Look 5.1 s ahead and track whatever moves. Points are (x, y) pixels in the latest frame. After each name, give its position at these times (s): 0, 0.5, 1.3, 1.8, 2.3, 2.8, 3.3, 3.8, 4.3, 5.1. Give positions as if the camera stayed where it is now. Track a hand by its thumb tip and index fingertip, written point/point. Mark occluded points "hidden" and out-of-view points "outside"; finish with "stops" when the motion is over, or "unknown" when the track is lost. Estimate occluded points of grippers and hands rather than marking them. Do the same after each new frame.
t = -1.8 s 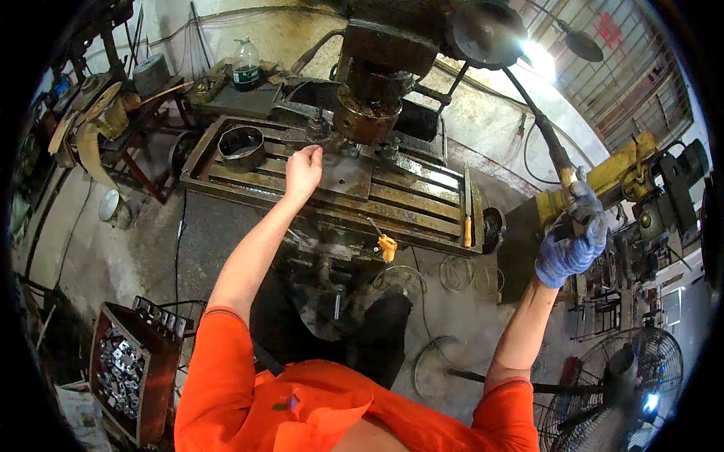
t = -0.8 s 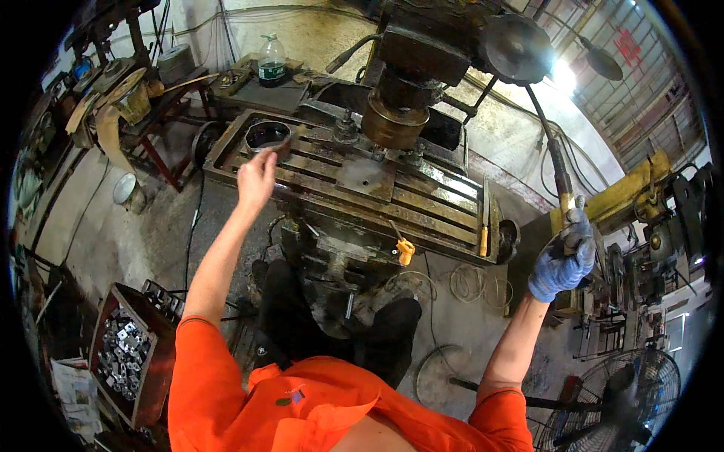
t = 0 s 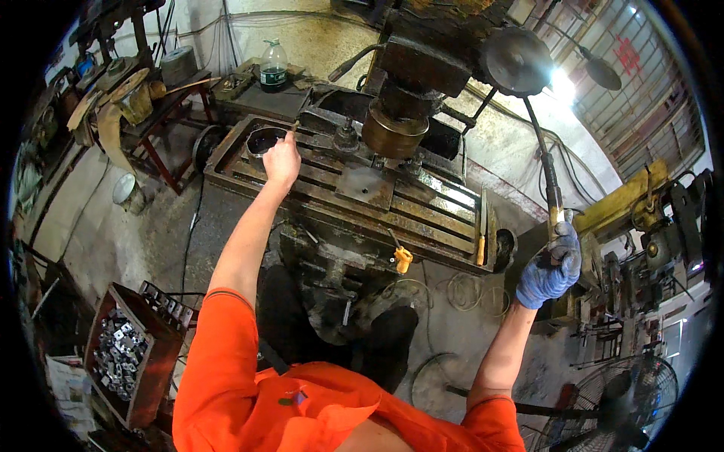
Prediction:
wooden-handled oil brush: (292, 131) (279, 139) (275, 140) (276, 141) (273, 146) stops
long drill press feed lever: (549, 172) (557, 161) (573, 152) (611, 126) (622, 101) stops
yellow air blow gun: (403, 258) (403, 258) (403, 258) (403, 258) (403, 258) (400, 256) (409, 244) (393, 200) (356, 301) (336, 312)
left hand: (290, 143)/(289, 136) (271, 149)/(270, 145) (268, 158)/(269, 147) (269, 161)/(268, 152) (220, 183)/(217, 174) (269, 235)/(275, 222) (306, 266)/(313, 257) (291, 255)/(294, 246) (313, 253)/(322, 241) (117, 335)/(110, 333)
right hand: (570, 252)/(554, 251) (593, 250)/(575, 250) (631, 231)/(610, 220) (672, 172)/(672, 154) (527, 246)/(529, 235) (387, 268)/(393, 268) (412, 260)/(428, 250) (395, 219)/(403, 218) (369, 316)/(386, 311) (351, 327)/(359, 318)

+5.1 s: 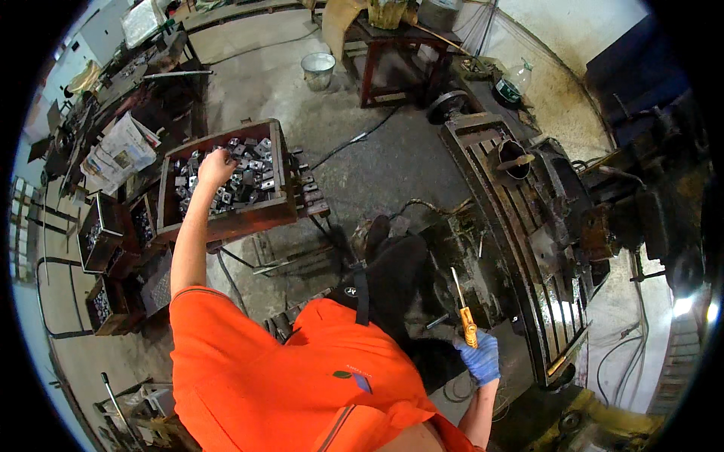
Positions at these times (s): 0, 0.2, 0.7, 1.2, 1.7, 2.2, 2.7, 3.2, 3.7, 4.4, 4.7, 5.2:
yellow air blow gun: (467, 323) (465, 322) (462, 329) (454, 315) (487, 311) (551, 308) (552, 319) (514, 317) (520, 325) stops
small metal block: hidden hidden (238, 147) (348, 140) (474, 246) (545, 253) (549, 249) (554, 249) (561, 246) stops
left hand: (236, 161)/(230, 153) (243, 154)/(228, 156) (245, 152)/(239, 151) (332, 125)/(345, 134) (466, 249)/(468, 241) (529, 251)/(533, 244) (538, 244)/(543, 240) (546, 248)/(550, 243) (550, 246)/(554, 241) (554, 244)/(557, 233) (553, 243)/(555, 233) (553, 242)/(549, 233)
right hand: (453, 340)/(461, 338) (449, 339)/(460, 335) (447, 346)/(457, 337) (439, 331)/(450, 324) (469, 324)/(476, 333) (530, 316)/(530, 329) (528, 325)/(527, 332) (501, 320)/(506, 322) (539, 371)/(544, 370) unknown

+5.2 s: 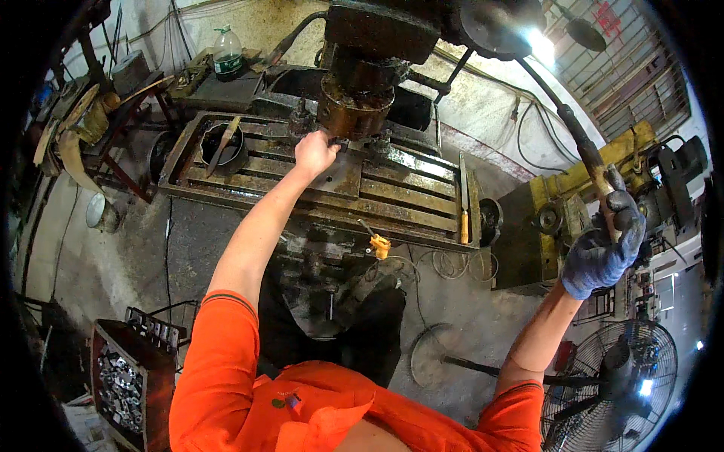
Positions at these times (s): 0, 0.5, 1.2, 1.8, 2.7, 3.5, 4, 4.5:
long drill press feed lever: (577, 133) (566, 140) (562, 147) (552, 156) (576, 182) (600, 168) (627, 112) (642, 95)
small metal block: hidden hidden hidden hidden hidden hidden (115, 352) (93, 304)
left hand: (338, 149)/(328, 145) (338, 149)/(329, 143) (275, 183)/(277, 177) (246, 206)/(249, 198) (147, 247)/(146, 237) (125, 357)/(119, 352) (117, 359)/(109, 351) (87, 303)/(86, 298)
right hand: (621, 222)/(612, 210) (603, 233)/(592, 215) (599, 239)/(581, 223) (573, 240)/(566, 211) (577, 238)/(581, 228) (615, 195)/(626, 186) (650, 210)/(663, 194) (372, 249)/(373, 245)

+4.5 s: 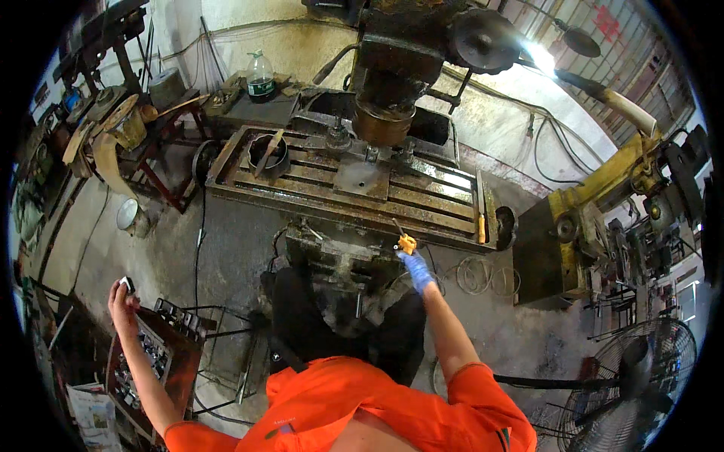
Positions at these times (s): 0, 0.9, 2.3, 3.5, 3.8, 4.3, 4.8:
long drill press feed lever: (590, 87) (590, 87) (590, 87) (590, 87) (591, 65) (553, 119) (548, 122)
yellow air blow gun: (406, 243) (389, 194) (407, 212) (406, 245) stops
small metal block: (127, 285) (172, 255) (344, 177) (370, 157) stops
left hand: (121, 282)/(120, 278) (163, 247)/(165, 250) (343, 185)/(343, 176) (370, 164)/(364, 152) (370, 162)/(369, 150) (369, 162)/(365, 154) (368, 161)/(357, 159)
right hand: (399, 254)/(400, 251) (398, 212)/(407, 213) (403, 236)/(420, 240) (477, 238)/(481, 231) (666, 112)/(659, 86) (619, 200)/(608, 180) (603, 198)/(590, 188)

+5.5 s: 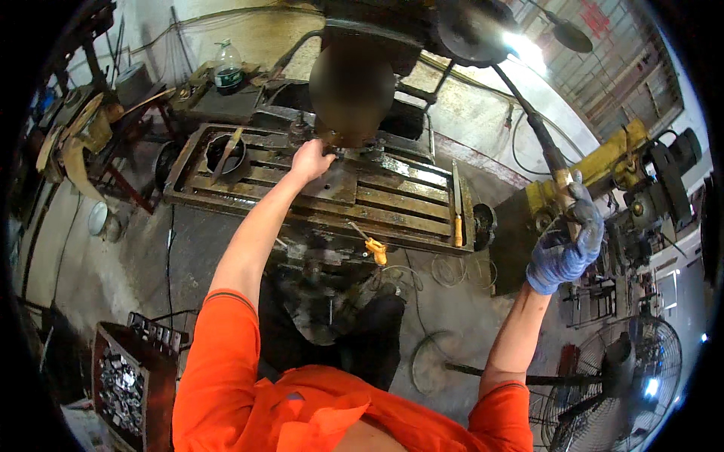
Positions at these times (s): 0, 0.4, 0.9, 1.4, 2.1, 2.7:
wooden-handled oil brush: (226, 155) (229, 153) (224, 151) (320, 152) (334, 171) (326, 168)
long drill press feed lever: (542, 136) (549, 141) (547, 136) (544, 138) (535, 147) (525, 156)
left hand: (331, 159)/(322, 154) (224, 161)/(221, 141) (220, 163)/(219, 155) (312, 156)/(312, 150) (315, 176)/(317, 170) (308, 176)/(310, 171)
right hand: (591, 222)/(574, 207) (595, 225)/(577, 208) (593, 224)/(577, 206) (592, 226)/(575, 213) (573, 234)/(552, 224) (551, 236)/(531, 229)

